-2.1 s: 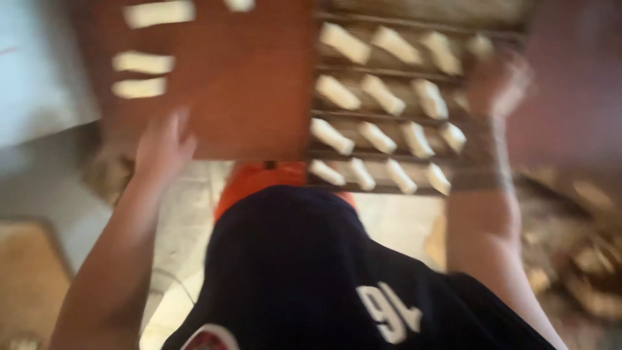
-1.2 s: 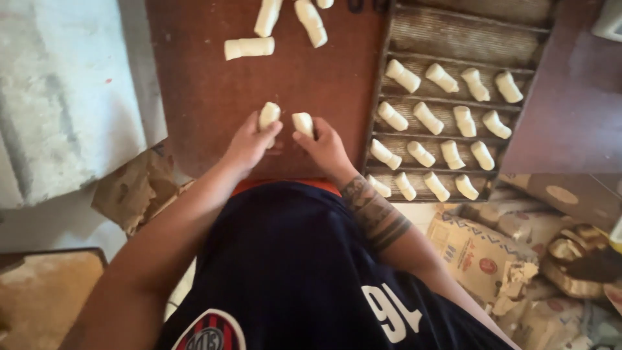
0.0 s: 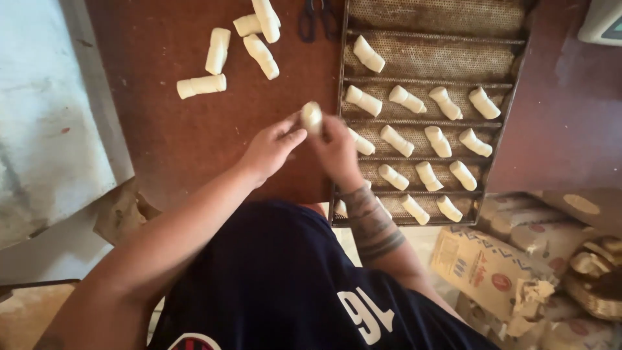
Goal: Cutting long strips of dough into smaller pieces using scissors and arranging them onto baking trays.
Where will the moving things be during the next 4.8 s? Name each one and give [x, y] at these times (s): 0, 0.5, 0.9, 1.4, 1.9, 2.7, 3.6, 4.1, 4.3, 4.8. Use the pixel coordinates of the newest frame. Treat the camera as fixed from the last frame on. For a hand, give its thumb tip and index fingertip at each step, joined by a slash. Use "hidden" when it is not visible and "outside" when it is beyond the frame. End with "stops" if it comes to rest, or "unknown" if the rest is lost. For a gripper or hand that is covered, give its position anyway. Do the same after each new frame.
short dough piece: [311, 118] [403, 53] [405, 60] stops
short dough piece: [261, 55] [261, 55] [258, 60] [429, 63] [452, 54] stops
short dough piece: [218, 51] [218, 51] [218, 51] [225, 69] [311, 106] [489, 60] [490, 70] stops
short dough piece: [201, 86] [201, 86] [222, 101] [250, 121] [279, 142] [296, 148] [332, 113] outside [366, 7] [366, 7]
short dough piece: [266, 17] [266, 17] [266, 17] [266, 17] [266, 17] [266, 17] [266, 17] [266, 17] [266, 17] [332, 21]
short dough piece: [247, 24] [247, 24] [247, 24] [247, 24] [247, 24] [247, 24] [247, 24] [247, 24] [247, 24] [255, 63]
left hand: [304, 132]/[304, 111] [219, 124]/[212, 116] [238, 83]/[207, 63] [223, 90]/[211, 80] [296, 113]/[296, 122] [309, 141]/[309, 132] [312, 92]/[321, 78] [252, 111]/[254, 107] [237, 65]/[227, 32] [242, 76]/[243, 58]
right hand: [309, 127]/[313, 121] [407, 69]/[411, 51] [264, 78]/[274, 66] [427, 79]/[436, 65] [405, 80]/[428, 67] [496, 75]/[501, 62] [343, 112]/[331, 109] [360, 18]/outside [265, 19]/[283, 12] [327, 42]/[341, 24]

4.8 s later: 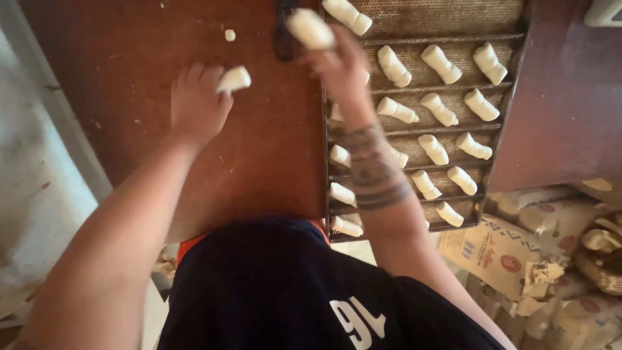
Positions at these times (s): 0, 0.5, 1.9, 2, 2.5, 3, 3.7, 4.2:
short dough piece: [311, 29] [406, 4] [412, 13] stops
short dough piece: [233, 80] [228, 148] [445, 10] [459, 5] [451, 11] hidden hidden hidden
left hand: [223, 94]/[221, 73] [222, 159]/[224, 150] [252, 150]/[254, 139] [239, 159]/[242, 149] [223, 179]/[223, 168] [242, 195]/[245, 184] [219, 246]/[214, 236] [265, 299]/[259, 282]
right hand: [309, 51]/[323, 28] [407, 18]/outside [436, 21]/[449, 19] [443, 12]/outside [454, 19]/outside [322, 237]/[320, 230] [385, 270]/[387, 269] [461, 309]/[467, 316]

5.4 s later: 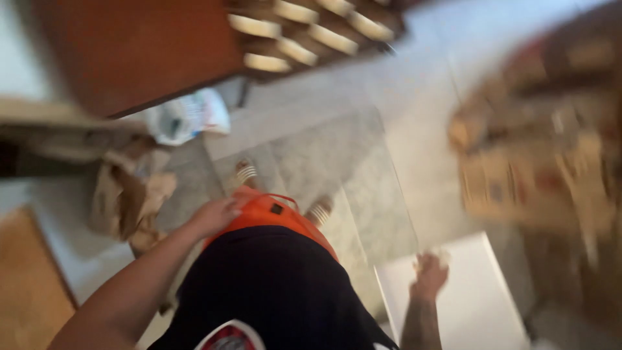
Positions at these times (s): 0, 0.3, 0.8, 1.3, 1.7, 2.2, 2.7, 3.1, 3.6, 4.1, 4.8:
scissors with dark handles: outside outside outside outside outside outside [177, 77] [164, 92] [102, 61] [167, 28] [191, 48]
thick rolled dough strip: [361, 171] [345, 176] [213, 117] [158, 77] [157, 87] [161, 83] [165, 78] [160, 75] [155, 77] [133, 81] [133, 69]
thin rolled dough strip: [431, 259] [342, 168] [162, 106] [167, 11] [170, 3] stops
left hand: [243, 211]/[241, 204] [276, 175]/[277, 157] [167, 111]/[166, 106] [137, 74]/[132, 82] [152, 122]/[140, 107] [158, 104]/[143, 83] [155, 96]/[149, 82] [150, 89]/[145, 78] [152, 91]/[146, 80] [127, 78]/[131, 71] [147, 76]/[140, 66]
right hand: [429, 256]/[433, 258] [351, 195]/[345, 189] [189, 111]/[203, 104] [199, 19]/[210, 4] outside outside [199, 86]/[200, 105] [191, 110]/[193, 113] [119, 71]/[140, 89] [171, 60]/[187, 37] [201, 66]/[206, 34]

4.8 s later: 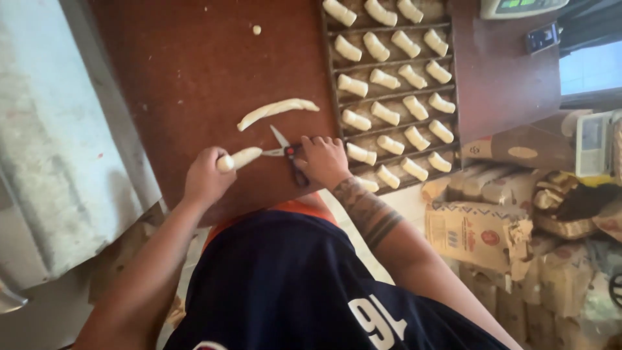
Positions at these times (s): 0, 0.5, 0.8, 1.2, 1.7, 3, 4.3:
scissors with dark handles: [291, 153] [292, 149] [292, 149] [292, 149] [292, 149] [292, 149] [270, 180]
thick rolled dough strip: [225, 163] [271, 172] [293, 177] [316, 156] [348, 118] outside outside
thin rolled dough strip: [277, 108] [277, 108] [277, 108] [277, 108] [277, 108] [273, 115] [242, 143]
short tapered dough piece: [247, 156] [362, 85] [428, 3] [422, 6] [436, 12] stops
left hand: [237, 169]/[227, 157] [281, 179]/[265, 164] [291, 193]/[280, 187] [313, 170]/[303, 164] [363, 104]/[361, 78] [263, 130]/[254, 110] [232, 160]/[229, 147]
right hand: [295, 168]/[300, 138] [362, 95]/[366, 78] [429, 16]/[435, 3] [428, 14]/[428, 2] [356, 103]/[331, 138] [293, 133]/[299, 116] [283, 189]/[280, 195]

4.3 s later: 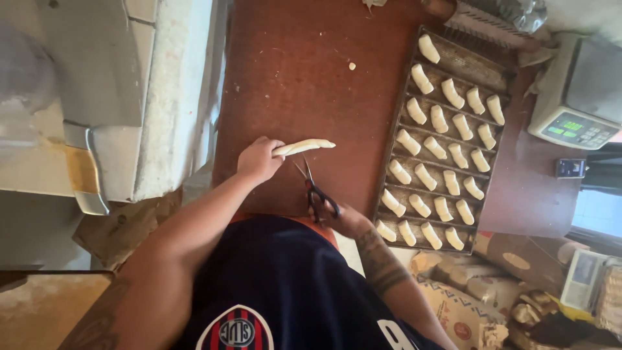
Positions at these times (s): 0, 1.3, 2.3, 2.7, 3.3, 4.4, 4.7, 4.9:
scissors with dark handles: [313, 189] [342, 134] [348, 138] stops
thin rolled dough strip: [297, 147] [277, 157] [293, 175] [289, 194] [420, 140] [214, 262] outside outside
thin tapered dough piece: hidden [306, 140] [461, 63] [443, 53] [483, 57] hidden hidden hidden
left hand: [283, 157]/[283, 145] [277, 166]/[277, 152] [284, 183]/[268, 178] [281, 204]/[267, 204] [387, 143]/[382, 130] [222, 249]/[212, 247] [75, 336]/[66, 339] outside
right hand: [319, 201]/[311, 206] [339, 158]/[353, 139] [461, 69]/[459, 60] [443, 59]/[447, 53] [406, 139]/[383, 151] [345, 195]/[335, 178] [300, 215]/[292, 196] [282, 236]/[274, 216]

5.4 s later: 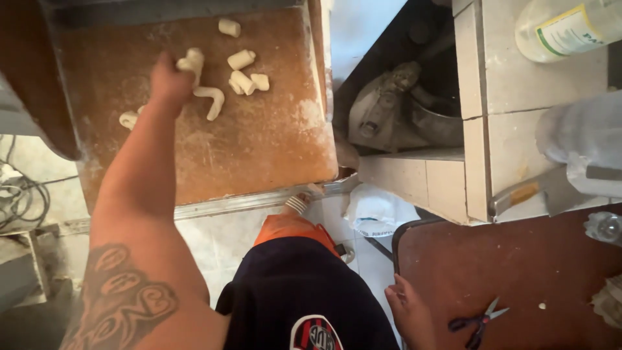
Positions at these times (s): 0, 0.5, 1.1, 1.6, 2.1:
plump dough piece: [192, 64] [215, 87] [303, 197] [309, 204] [415, 286]
stubby dough piece: hidden hidden [341, 217] [271, 142] [271, 142]
left hand: [193, 63]/[182, 60] [209, 98]/[214, 73] [303, 184]/[304, 170] [323, 201]/[324, 178] [402, 278]/[416, 267]
right hand: [389, 290]/[395, 276] [378, 258]/[380, 247] [340, 222]/[343, 212] [331, 175]/[327, 164] [391, 290]/[394, 273]

